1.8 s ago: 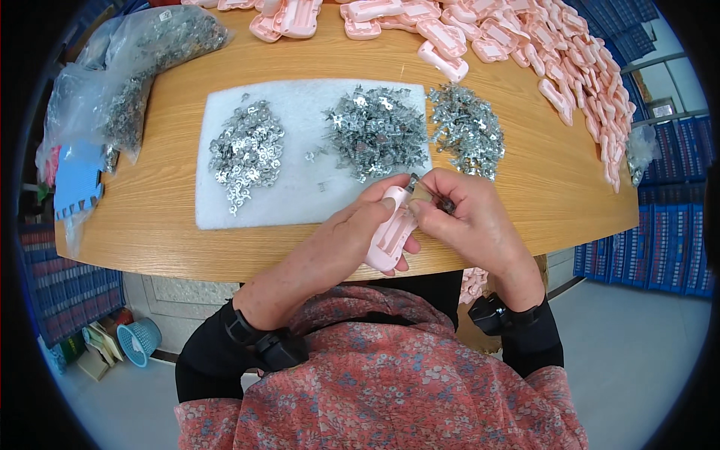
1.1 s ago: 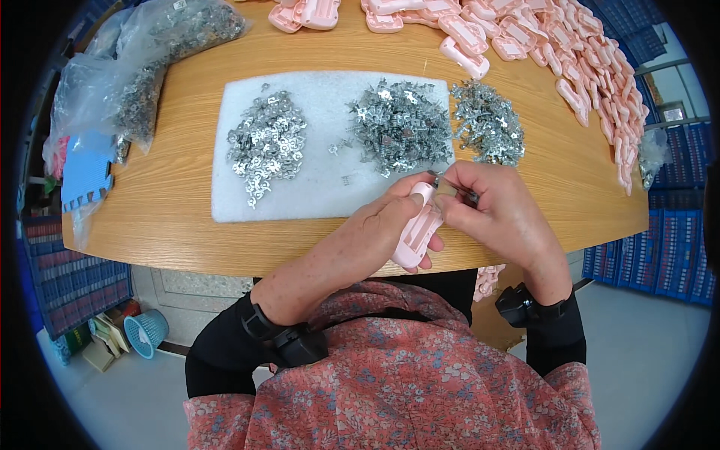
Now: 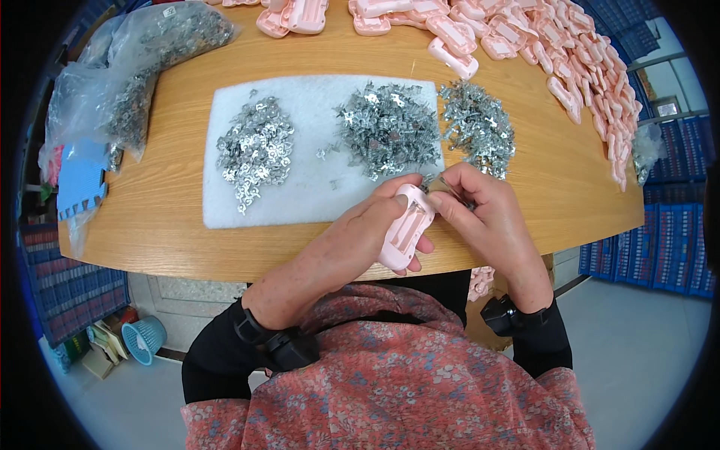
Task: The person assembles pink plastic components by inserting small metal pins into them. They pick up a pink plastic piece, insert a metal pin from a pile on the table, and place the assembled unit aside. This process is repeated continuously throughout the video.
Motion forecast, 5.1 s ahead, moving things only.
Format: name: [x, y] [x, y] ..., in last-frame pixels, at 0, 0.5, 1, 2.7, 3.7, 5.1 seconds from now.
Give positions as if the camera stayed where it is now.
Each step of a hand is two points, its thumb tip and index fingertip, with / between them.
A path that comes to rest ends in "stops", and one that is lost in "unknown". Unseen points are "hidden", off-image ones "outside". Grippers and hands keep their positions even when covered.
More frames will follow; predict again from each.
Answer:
pink plastic housing: [406, 227] [405, 229] [403, 226] [404, 228] [403, 230] [368, 203]
metal tweezers: [450, 191] [446, 211] [456, 206] [451, 212] [463, 193] hidden
small metal contact clip: [425, 181] [422, 205] [420, 205] [418, 206] hidden hidden
left hand: [399, 195]/[420, 188] [406, 202]/[426, 188] [401, 195]/[421, 185] [402, 199]/[422, 189] [401, 197]/[418, 180] [378, 175]/[400, 168]
right hand: [433, 202]/[444, 198] [432, 220]/[441, 218] [437, 216]/[440, 212] [433, 220]/[442, 215] [430, 206]/[436, 193] [402, 242]/[398, 211]

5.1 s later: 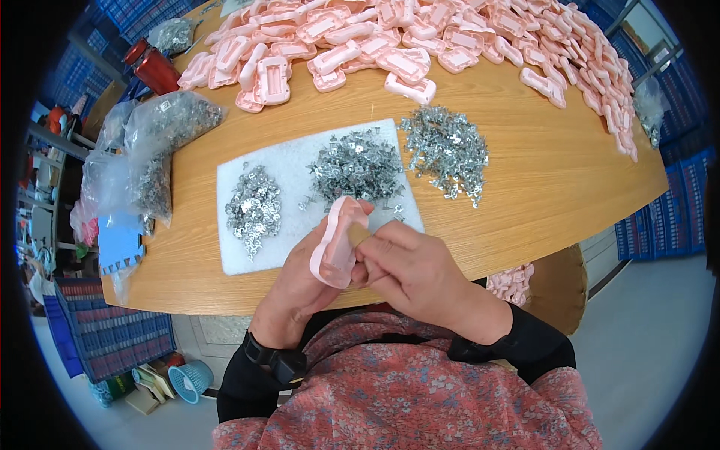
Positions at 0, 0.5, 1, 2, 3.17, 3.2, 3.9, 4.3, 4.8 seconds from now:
pink plastic housing: [339, 242] [390, 250] [337, 275] [343, 222] [326, 220] [325, 225] [361, 250] [361, 251] [368, 258]
metal tweezers: hidden [448, 252] [420, 206] hidden hidden hidden [403, 224] [390, 226] [382, 234]
left hand: [340, 218]/[365, 207] [341, 243]/[356, 213] [323, 240]/[364, 234] [367, 240]/[359, 199] [333, 219]/[345, 187] [324, 215]/[344, 187] [333, 207]/[382, 202] [335, 209]/[379, 205] [349, 215]/[389, 216]
right hand: [369, 270]/[357, 245] [416, 270]/[410, 242] [409, 209]/[411, 199] [388, 236]/[389, 231] [390, 216]/[397, 211] [392, 214]/[399, 210] [384, 233]/[389, 220] [379, 234]/[383, 224] [379, 244]/[379, 230]

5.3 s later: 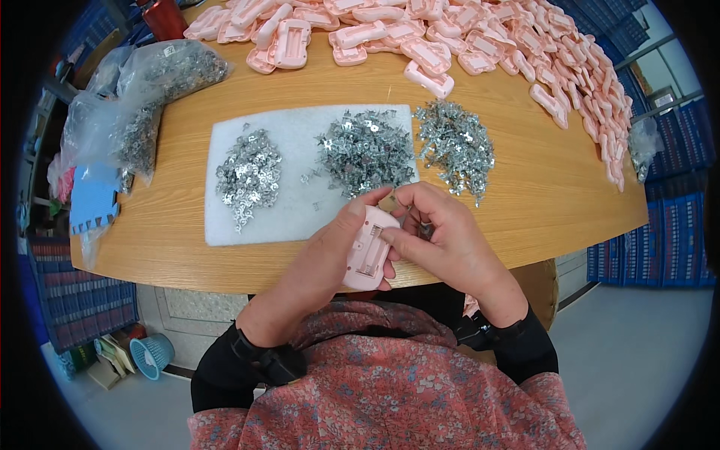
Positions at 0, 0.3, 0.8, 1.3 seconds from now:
pink plastic housing: [370, 247] [370, 250] [367, 247] [340, 255]
metal tweezers: [414, 218] [417, 217] [429, 209] [413, 212]
left hand: [356, 197]/[387, 198] [361, 204]/[388, 199] [361, 222]/[378, 207] [344, 222]/[384, 228]
right hand: [390, 232]/[396, 213] [387, 227]/[391, 222] [395, 218]/[396, 214] [377, 236]/[378, 222]

